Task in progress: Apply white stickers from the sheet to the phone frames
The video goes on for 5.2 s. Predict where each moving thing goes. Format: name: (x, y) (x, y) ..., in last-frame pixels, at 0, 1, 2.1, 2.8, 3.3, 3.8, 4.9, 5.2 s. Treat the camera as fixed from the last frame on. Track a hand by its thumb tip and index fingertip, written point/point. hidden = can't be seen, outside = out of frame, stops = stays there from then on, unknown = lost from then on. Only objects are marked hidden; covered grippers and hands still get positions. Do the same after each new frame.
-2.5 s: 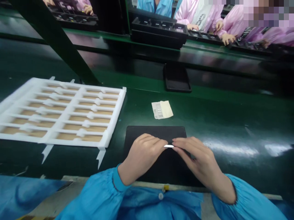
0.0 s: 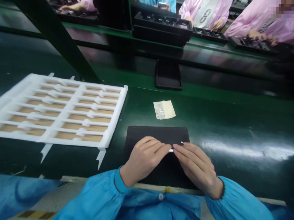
phone frame with blue strips and yellow tab: (169, 150) (162, 135) stops
shallow black tray: (169, 75) (169, 75) (169, 75) (169, 75) (169, 75) (153, 65) (172, 67) (172, 67)
left hand: (166, 148)/(171, 149) (165, 128)/(162, 125) (164, 127)/(163, 125) (164, 128)/(163, 126) (165, 129)/(163, 127) (165, 130)/(163, 128) stops
right hand: (182, 159)/(174, 153) (160, 104)/(160, 106) (166, 101)/(165, 103) (166, 103)/(166, 107) (167, 105)/(166, 107) (162, 87)/(158, 82) (168, 104)/(167, 107) (169, 105)/(166, 107)

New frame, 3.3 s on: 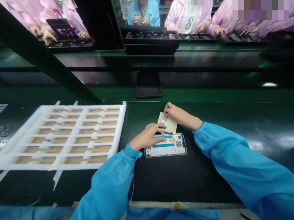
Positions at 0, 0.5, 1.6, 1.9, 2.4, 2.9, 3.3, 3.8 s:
phone frame with blue strips and yellow tab: (165, 145) (165, 145) (165, 145) (165, 145) (165, 145) (165, 145) (165, 145) (166, 153)
shallow black tray: (149, 84) (145, 84) (162, 83) stops
left hand: (166, 140)/(165, 137) (167, 141)/(165, 139) (166, 142)/(164, 140) (167, 142)/(165, 140) (166, 143)/(164, 141) (167, 143)/(164, 141) (166, 145)/(163, 143) (167, 148)/(166, 146)
right hand: (166, 114)/(165, 116) (158, 97)/(154, 93) (167, 114)/(166, 116) (168, 115)/(166, 116) (171, 105)/(170, 108) (174, 113)/(173, 113) (176, 110)/(175, 111) (179, 114)/(180, 115)

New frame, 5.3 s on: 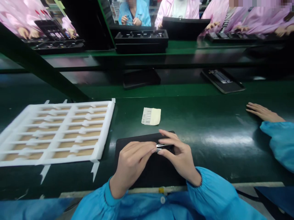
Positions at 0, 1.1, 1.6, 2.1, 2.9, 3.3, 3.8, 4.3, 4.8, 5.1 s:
phone frame with blue strips and yellow tab: (156, 148) (154, 148) (155, 150) (99, 114) (84, 105) stops
phone frame with blue strips and yellow tab: (221, 76) (221, 76) (221, 76) (221, 76) (221, 76) (221, 76) (221, 76) (176, 73) (169, 75) (165, 75)
shallow black tray: (223, 80) (223, 80) (223, 80) (223, 80) (223, 80) (223, 80) (202, 80) (179, 77) (170, 75) (163, 78)
left hand: (152, 149)/(157, 149) (151, 151)/(160, 147) (150, 152)/(157, 148) (129, 164)/(131, 160) (139, 154)/(143, 147) (149, 142)/(153, 134) (152, 131)/(154, 127) stops
right hand: (159, 150)/(160, 143) (172, 148)/(162, 145) (172, 150)/(169, 148) (117, 114)/(120, 111) (102, 104)/(104, 98) (181, 90)/(181, 89) (199, 91)/(202, 91) (191, 92)/(190, 92) (192, 88)/(189, 84) (173, 84)/(175, 83)

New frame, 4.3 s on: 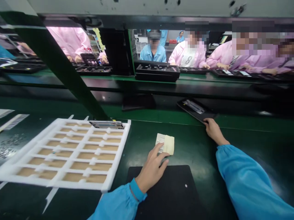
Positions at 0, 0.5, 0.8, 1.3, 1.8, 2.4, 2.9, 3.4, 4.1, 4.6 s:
phone frame with blue strips and yellow tab: (194, 107) (189, 108) (186, 108) (181, 106) (150, 142) (164, 182) (163, 183) (165, 183) (179, 180) (180, 179)
shallow black tray: (197, 111) (191, 110) (186, 113) stops
left hand: (166, 161)/(171, 155) (166, 161)/(170, 156) (166, 161)/(170, 156) (168, 160)/(169, 148) (148, 142)/(149, 137) (172, 171)/(166, 171) (171, 172)/(165, 172) (172, 175)/(170, 177) (176, 178)/(179, 178) (177, 177)/(178, 176)
right hand: (205, 122)/(204, 120) (206, 117)/(203, 113) (187, 111)/(188, 110) (187, 109)/(187, 111) (158, 154)/(154, 152) (165, 137)/(164, 140) (166, 134)/(166, 137) (184, 149)/(185, 147) (183, 177)/(187, 177) (189, 182)/(183, 180)

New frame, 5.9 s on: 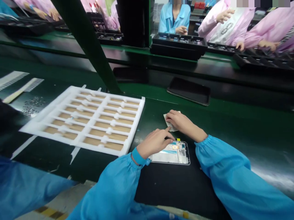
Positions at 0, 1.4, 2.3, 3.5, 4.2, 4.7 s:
phone frame with blue strips and yellow tab: (169, 153) (177, 158) (177, 158) (122, 95) stops
pale yellow sticker sheet: (171, 122) (178, 121) stops
left hand: (174, 141)/(176, 142) (173, 159)/(178, 157) (174, 161)/(178, 160) (116, 91)/(118, 89) (142, 105)/(149, 96) (179, 131)/(177, 118)
right hand: (167, 119)/(167, 122) (187, 160)/(185, 159) (189, 169)/(182, 162) (202, 141)/(194, 139) (197, 143)/(190, 142) (197, 127)/(193, 125)

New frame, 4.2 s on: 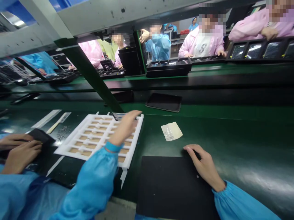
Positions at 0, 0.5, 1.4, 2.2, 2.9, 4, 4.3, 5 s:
phone frame with blue strips and yellow tab: hidden hidden outside outside (281, 143) (172, 156) (166, 159) (164, 157)
shallow black tray: hidden hidden (293, 161) (293, 161) (293, 161) outside (214, 109) (182, 104)
left hand: (138, 122)/(143, 113) (176, 139)/(173, 128) (175, 138)/(175, 130) (174, 138)/(175, 130) (175, 137)/(175, 130) (179, 145)/(182, 143) (181, 152)/(183, 151) (179, 154)/(178, 155)
right hand: (187, 148)/(184, 149) (188, 134)/(187, 132) (180, 136)/(180, 136) (180, 136)/(180, 136) (266, 139)/(275, 138) (259, 151)/(268, 151) (211, 118)/(211, 116) (170, 128)/(169, 130)

